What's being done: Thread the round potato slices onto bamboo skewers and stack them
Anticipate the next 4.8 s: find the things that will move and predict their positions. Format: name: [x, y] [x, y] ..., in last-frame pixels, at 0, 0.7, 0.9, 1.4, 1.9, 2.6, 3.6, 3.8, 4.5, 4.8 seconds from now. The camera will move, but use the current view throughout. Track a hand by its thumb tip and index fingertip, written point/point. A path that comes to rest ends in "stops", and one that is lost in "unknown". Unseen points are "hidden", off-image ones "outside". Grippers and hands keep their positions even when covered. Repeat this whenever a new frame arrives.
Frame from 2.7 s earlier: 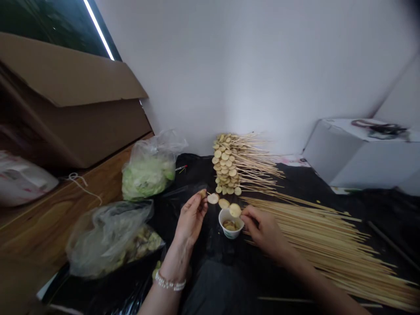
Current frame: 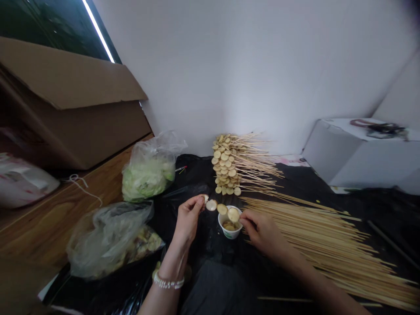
bamboo skewer with potato slices: [233, 214] [242, 201] [249, 194] [307, 168] [282, 151] [236, 146] hidden hidden hidden hidden
small potato slice: [204, 199] [215, 182] [236, 171] [300, 139] [264, 128] hidden hidden hidden hidden hidden
left hand: [206, 199]/[207, 196] [194, 192]/[200, 188] [203, 196]/[204, 191] [204, 198]/[204, 192] [207, 198]/[207, 193] [207, 199]/[209, 196] [209, 199]/[210, 197] [209, 200]/[210, 196] [217, 202]/[216, 198] [219, 203]/[218, 199]
right hand: [241, 220]/[240, 228] [248, 207]/[247, 214] [254, 200]/[254, 202] [306, 178]/[305, 176] [284, 158]/[282, 158] [236, 149]/[234, 151] [250, 148]/[245, 141] [254, 152]/[249, 142] [280, 200]/[275, 201] [279, 206]/[275, 210]

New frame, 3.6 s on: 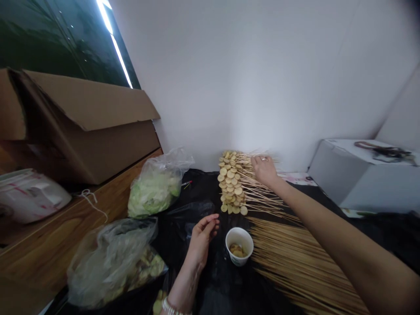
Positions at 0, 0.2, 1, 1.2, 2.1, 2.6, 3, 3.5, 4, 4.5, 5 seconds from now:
white paper cup: [239, 246] [239, 246] [239, 246] [239, 246] [239, 246] [239, 246] [239, 246] [239, 246] [243, 242] [244, 240] [241, 238]
handful of potato slices: [237, 250] [237, 250] [237, 250] [237, 250] [237, 250] [237, 250] [237, 250] [237, 250] [240, 245] [239, 239] [244, 240]
left hand: [217, 219]/[218, 216] [218, 220]/[218, 215] [225, 223]/[224, 218] [227, 224]/[226, 218] [232, 227]/[231, 222] [232, 227]/[230, 221] [233, 227]/[231, 222] [231, 225]/[231, 222] [253, 262]/[245, 219] [249, 253]/[245, 219] [253, 252]/[238, 215]
right hand: [257, 166]/[252, 159] [262, 170]/[256, 160] [291, 222]/[286, 222] [290, 229]/[286, 233] [284, 231]/[282, 235] [280, 232]/[282, 238] [282, 233]/[279, 234] [282, 234]/[278, 232] [278, 230]/[273, 228] [277, 233]/[267, 223] [255, 257]/[254, 229]

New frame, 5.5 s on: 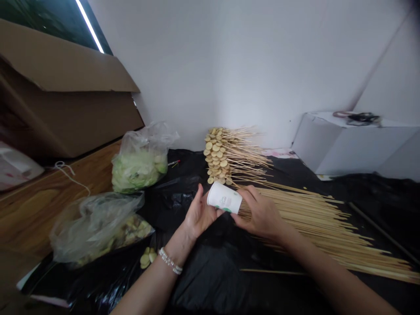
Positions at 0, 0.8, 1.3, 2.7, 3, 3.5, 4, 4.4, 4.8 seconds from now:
white paper cup: [224, 199] [222, 204] [221, 204] [229, 194] [228, 194] [211, 186] [192, 179] [183, 181] [186, 185]
bare bamboo skewer: hidden [237, 193] [237, 192] [244, 182] stops
handful of potato slices: hidden hidden hidden [206, 209] [207, 213] [191, 195] hidden hidden hidden
left hand: [205, 186]/[223, 186] [218, 199]/[225, 195] [215, 198]/[222, 193] [209, 194]/[214, 194] [214, 194]/[218, 198] [204, 188]/[202, 187] [186, 183]/[183, 183] [176, 184]/[173, 183] [177, 181]/[176, 179]
right hand: [234, 214]/[236, 194] [233, 216]/[231, 194] [237, 211]/[232, 196] [240, 203]/[241, 185] [238, 205]/[241, 186] [243, 199]/[241, 187] stops

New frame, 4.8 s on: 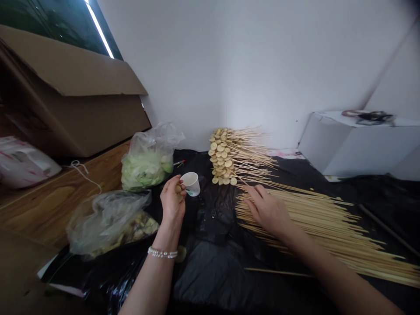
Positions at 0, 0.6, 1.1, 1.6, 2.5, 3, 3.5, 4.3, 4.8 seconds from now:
bare bamboo skewer: [245, 184] [239, 194] [233, 197] [237, 195] [238, 193] [237, 202] stops
handful of potato slices: hidden [218, 205] [224, 212] [221, 211] [214, 208] [214, 209] [211, 207] stops
left hand: [183, 179]/[181, 177] [216, 194]/[226, 190] [221, 197]/[235, 195] [223, 200]/[229, 197] [221, 199]/[221, 194] [220, 199]/[219, 193] [218, 197]/[217, 191] stops
right hand: [247, 199]/[244, 188] [244, 206]/[235, 196] [240, 212]/[232, 203] [241, 207]/[238, 205] [250, 206]/[234, 196] [251, 208]/[237, 199] [249, 204]/[243, 201] stops

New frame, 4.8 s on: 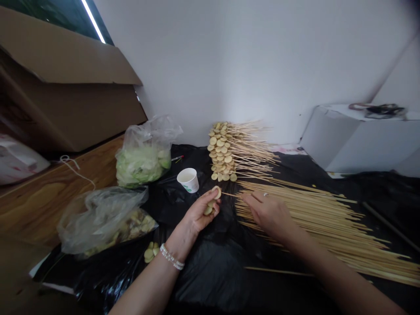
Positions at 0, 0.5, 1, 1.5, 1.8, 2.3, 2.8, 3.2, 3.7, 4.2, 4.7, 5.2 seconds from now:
left hand: [218, 191]/[216, 189] [221, 192]/[218, 191] [224, 193]/[221, 194] [225, 195]/[223, 197] [227, 196]/[224, 198] [229, 197]/[224, 200] [221, 191]/[219, 193] [221, 190]/[219, 194] [223, 192]/[221, 196] [225, 193]/[223, 197] [221, 187]/[224, 193] [224, 191]/[222, 193]
right hand: [251, 202]/[243, 199] [251, 203]/[245, 203] [251, 205]/[246, 209] [253, 208]/[246, 211] [252, 210]/[245, 213] [249, 211]/[246, 214] [245, 204]/[243, 206] [250, 207]/[246, 210] [253, 211]/[245, 213] [252, 211]/[245, 213] [249, 206]/[246, 209] [247, 207]/[244, 210]

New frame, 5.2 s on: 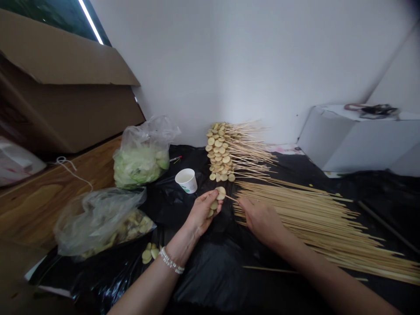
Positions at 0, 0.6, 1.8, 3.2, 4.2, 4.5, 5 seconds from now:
bare bamboo skewer: [238, 201] [240, 194] [234, 205] [237, 212] [230, 237] [230, 238] [236, 218]
round potato slice: [220, 193] [211, 188] [218, 191] [217, 218] [223, 233] [224, 234] [232, 201]
left hand: [222, 191]/[220, 193] [215, 189]/[213, 189] [213, 189]/[220, 188] [216, 192]/[226, 192] [212, 193]/[220, 190] [211, 193]/[219, 191] [220, 195]/[228, 196]
right hand: [245, 206]/[242, 209] [249, 201]/[248, 206] [240, 210]/[234, 207] [239, 205]/[241, 208] [222, 238]/[227, 228] [223, 242]/[227, 234] [233, 211]/[234, 193]

